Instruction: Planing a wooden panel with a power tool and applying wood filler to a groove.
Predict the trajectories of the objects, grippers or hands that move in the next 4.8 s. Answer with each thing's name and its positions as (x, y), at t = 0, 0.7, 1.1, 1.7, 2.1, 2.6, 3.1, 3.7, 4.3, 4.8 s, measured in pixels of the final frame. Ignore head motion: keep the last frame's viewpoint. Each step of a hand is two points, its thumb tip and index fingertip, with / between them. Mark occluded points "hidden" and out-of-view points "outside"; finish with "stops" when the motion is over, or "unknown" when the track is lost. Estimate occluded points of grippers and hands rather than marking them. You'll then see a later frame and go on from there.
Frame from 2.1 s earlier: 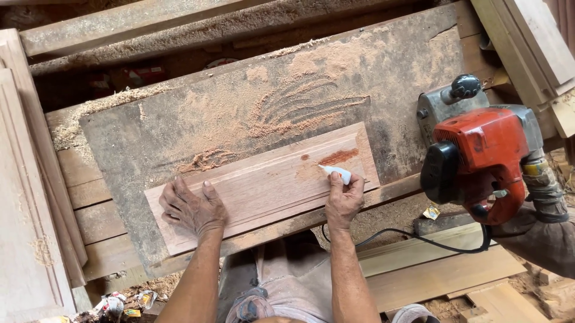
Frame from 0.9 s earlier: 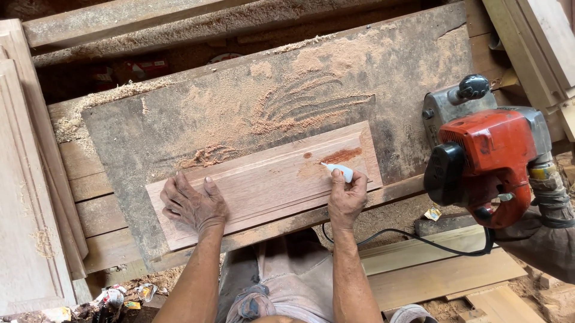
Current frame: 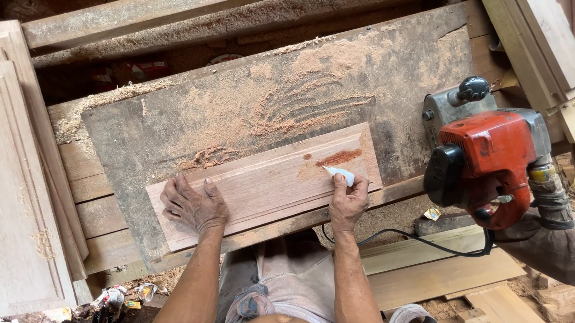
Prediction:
small white glue bottle: (341, 175) (353, 174) (351, 172) (351, 170) (367, 165) (359, 184) (244, 224) (129, 210) (133, 194) (127, 197)
left hand: (208, 180)/(180, 175) (209, 180)/(181, 175) (210, 180)/(182, 175) (209, 180)/(182, 174) (209, 180)/(181, 173) (207, 182)/(178, 177) (239, 250)/(227, 223) (132, 216)/(128, 211) (134, 193)/(126, 192) (135, 194)/(117, 195)
right hand: (340, 174)/(347, 178) (350, 172)/(358, 176) (348, 170)/(355, 174) (351, 170)/(358, 174) (365, 164)/(371, 168) (370, 185)/(369, 183) (255, 219)/(250, 216) (267, 158)/(265, 153) (233, 145)/(227, 147) (202, 161)/(208, 155)

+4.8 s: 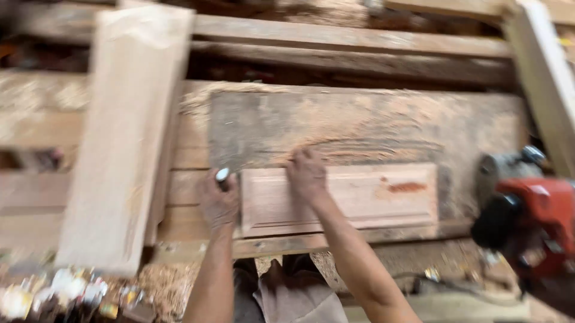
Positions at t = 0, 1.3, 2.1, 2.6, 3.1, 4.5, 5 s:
small white glue bottle: (222, 176) (222, 176) (231, 163) (219, 178) stops
left hand: (232, 175)/(219, 171) (233, 177)/(218, 172) (240, 168)/(223, 160) (212, 251)/(184, 238) outside outside (0, 225)/outside
right hand: (290, 162)/(296, 159) (425, 195)/(421, 191) unknown

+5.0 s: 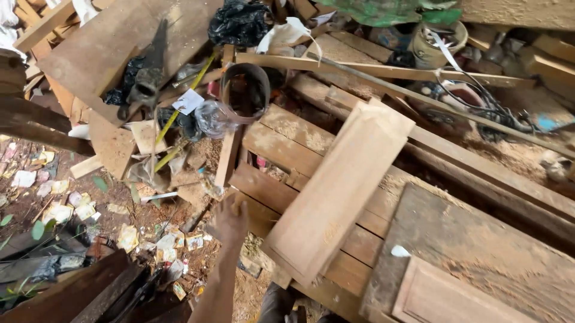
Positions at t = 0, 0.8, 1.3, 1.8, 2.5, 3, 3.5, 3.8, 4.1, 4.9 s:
flat wooden stick: (398, 106) (398, 106) (398, 106) (394, 118) (469, 183) outside outside outside outside outside
left hand: (246, 205)/(240, 200) (310, 134)/(300, 121) stops

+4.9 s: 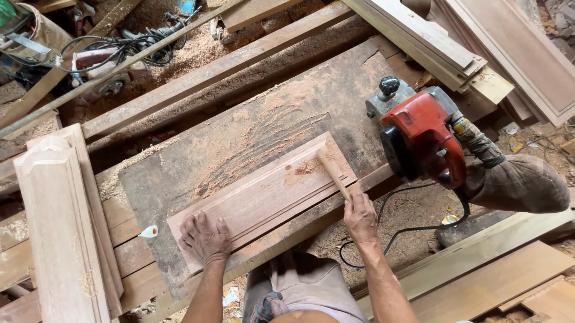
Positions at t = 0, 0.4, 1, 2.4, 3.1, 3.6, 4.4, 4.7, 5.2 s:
flat wooden stick: (335, 178) (341, 179) (325, 189) (312, 195) (318, 192) (310, 200) (311, 195) (340, 184) (311, 191)
right hand: (350, 200)/(352, 194) (350, 204)/(353, 200) (340, 213)/(342, 208) (327, 219)/(329, 205) (331, 216)/(333, 203) (327, 223)/(327, 210) (330, 219)/(331, 206) (342, 212)/(349, 200) (332, 213)/(333, 201)

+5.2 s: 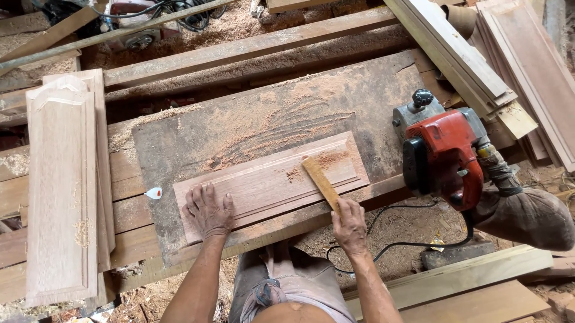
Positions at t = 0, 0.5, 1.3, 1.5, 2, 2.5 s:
flat wooden stick: (322, 184) (342, 180) (315, 183) (312, 185) (348, 183) (340, 180)
right hand: (337, 210)/(340, 199) (342, 207)/(348, 196) (325, 210)/(329, 198) (328, 210)/(331, 198) (345, 209)/(354, 199) (343, 208)/(349, 198)

